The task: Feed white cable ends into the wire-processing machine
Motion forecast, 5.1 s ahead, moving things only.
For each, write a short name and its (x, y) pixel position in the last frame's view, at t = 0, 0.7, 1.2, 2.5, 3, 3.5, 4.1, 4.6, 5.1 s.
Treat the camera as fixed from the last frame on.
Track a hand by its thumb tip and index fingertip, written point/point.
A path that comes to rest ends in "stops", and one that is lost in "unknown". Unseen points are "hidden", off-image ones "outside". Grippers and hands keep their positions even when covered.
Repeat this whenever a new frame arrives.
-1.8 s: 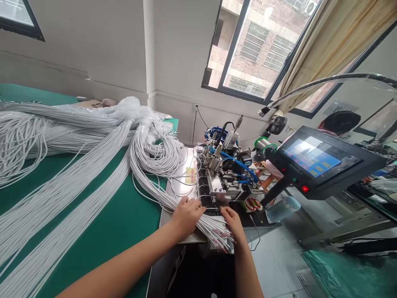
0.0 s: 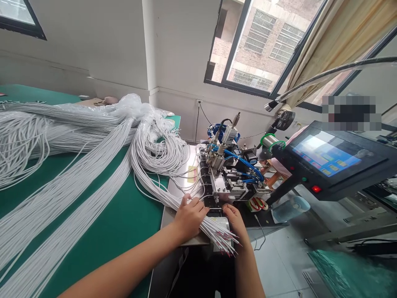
white cable: hidden (225, 232) (223, 223) (216, 208) (215, 208) hidden hidden hidden hidden
white cable: hidden hidden hidden hidden hidden (226, 229) (224, 214) (222, 215) (216, 208)
left hand: (200, 219)/(208, 210) (199, 219)/(207, 212) (199, 216)/(208, 210) (202, 215)/(210, 208) (203, 216)/(208, 211) (200, 217)/(208, 212) (204, 218)/(214, 208) (208, 223)/(216, 214) (202, 217)/(209, 212)
right hand: (223, 207)/(227, 214) (235, 231)/(237, 241) (234, 224)/(234, 232) (223, 207)/(225, 213) (225, 209)/(225, 216) (237, 231)/(236, 237) (240, 213)/(238, 216) (233, 201)/(231, 206) (224, 206)/(227, 214)

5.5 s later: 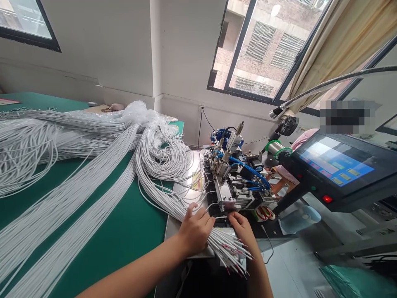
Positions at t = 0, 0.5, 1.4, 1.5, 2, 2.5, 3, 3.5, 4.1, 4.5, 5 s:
white cable: hidden hidden hidden hidden (224, 226) (223, 221) (224, 221) (221, 218) (221, 217) (220, 218) hidden
right hand: (229, 215)/(231, 224) (229, 216)/(233, 224) (236, 221)/(236, 230) (238, 223)/(236, 230) (234, 228)/(232, 226) (235, 218)/(230, 216) (232, 221)/(230, 222) (229, 216)/(230, 222) (229, 217)/(233, 224) (229, 217)/(230, 224) (243, 226)/(240, 234)

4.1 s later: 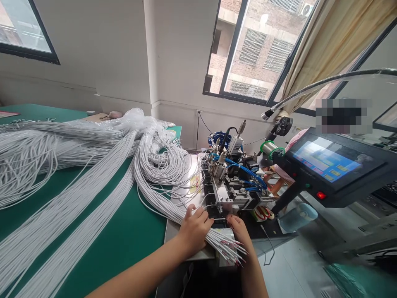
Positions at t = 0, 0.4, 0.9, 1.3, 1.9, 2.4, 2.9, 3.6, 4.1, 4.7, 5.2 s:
white cable: hidden hidden hidden (228, 231) (223, 225) (223, 220) (220, 219) hidden hidden hidden hidden
white cable: hidden hidden hidden hidden hidden hidden hidden (228, 231) (224, 227) (224, 220) (221, 219)
left hand: (206, 231)/(213, 221) (206, 230)/(213, 222) (202, 228)/(212, 216) (206, 228)/(218, 220) (208, 228)/(214, 229) (207, 229)/(217, 221) (205, 229)/(214, 221) (209, 226)/(216, 221) (214, 232)/(215, 231) (209, 228)/(219, 221) (207, 229)/(216, 220)
right hand: (228, 217)/(231, 224) (227, 218)/(229, 225) (241, 226)/(239, 235) (239, 241)/(234, 233) (238, 220)/(230, 218) (231, 220)/(229, 223) (228, 217)/(230, 225) (242, 231)/(239, 231) (234, 220)/(228, 218) (230, 221)/(229, 222) (228, 217)/(229, 225)

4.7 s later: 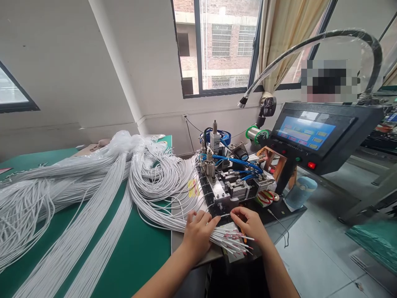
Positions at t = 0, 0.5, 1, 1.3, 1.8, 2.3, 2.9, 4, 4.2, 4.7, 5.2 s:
white cable: hidden hidden hidden (234, 234) (229, 224) (227, 221) (224, 217) (221, 216) (222, 216) (221, 216) hidden
left hand: (212, 228)/(219, 218) (211, 229)/(217, 218) (210, 229)/(216, 220) (209, 229)/(216, 220) (211, 229)/(219, 221) (217, 235)/(223, 224) (214, 232)/(218, 221) (209, 234)/(215, 221) (209, 234)/(215, 222) (209, 234)/(214, 222) (208, 230)/(212, 218)
right hand: (231, 214)/(231, 216) (228, 211)/(232, 218) (236, 222)/(236, 228) (243, 237)/(244, 239) (241, 220)/(239, 223) (234, 212)/(230, 211) (232, 214)/(231, 214) (229, 212)/(232, 218) (229, 213)/(233, 218) (228, 213)/(232, 218) (238, 217)/(240, 227)

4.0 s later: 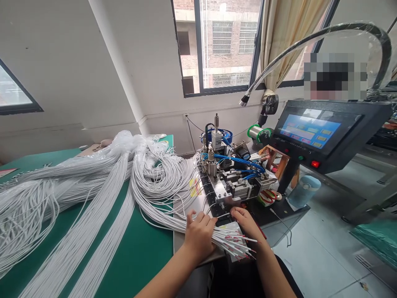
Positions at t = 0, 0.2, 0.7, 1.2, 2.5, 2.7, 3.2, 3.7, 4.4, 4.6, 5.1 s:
left hand: (211, 233)/(217, 221) (212, 234)/(217, 221) (211, 234)/(216, 222) (210, 230)/(214, 217) (214, 231)/(222, 226) (213, 228)/(222, 222) (212, 226)/(221, 216) (214, 226)/(221, 217) (214, 221)/(220, 216) (215, 222)/(221, 215) (220, 233)/(226, 221)
right hand: (231, 212)/(234, 218) (231, 213)/(235, 218) (230, 213)/(234, 218) (240, 217)/(242, 226) (235, 213)/(229, 216) (235, 214)/(230, 217) (232, 211)/(233, 217) (231, 211)/(234, 218) (241, 225)/(240, 228) (239, 227)/(236, 228) (243, 215)/(239, 215)

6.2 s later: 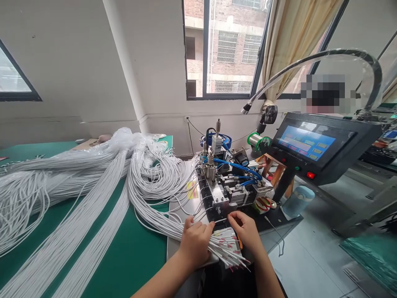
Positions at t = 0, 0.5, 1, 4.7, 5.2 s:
left hand: (210, 239)/(214, 224) (208, 237)/(213, 223) (203, 233)/(211, 221) (208, 232)/(215, 223) (209, 230)/(214, 221)
right hand: (229, 216)/(229, 221) (226, 216)/(230, 223) (237, 222)/(237, 231) unknown

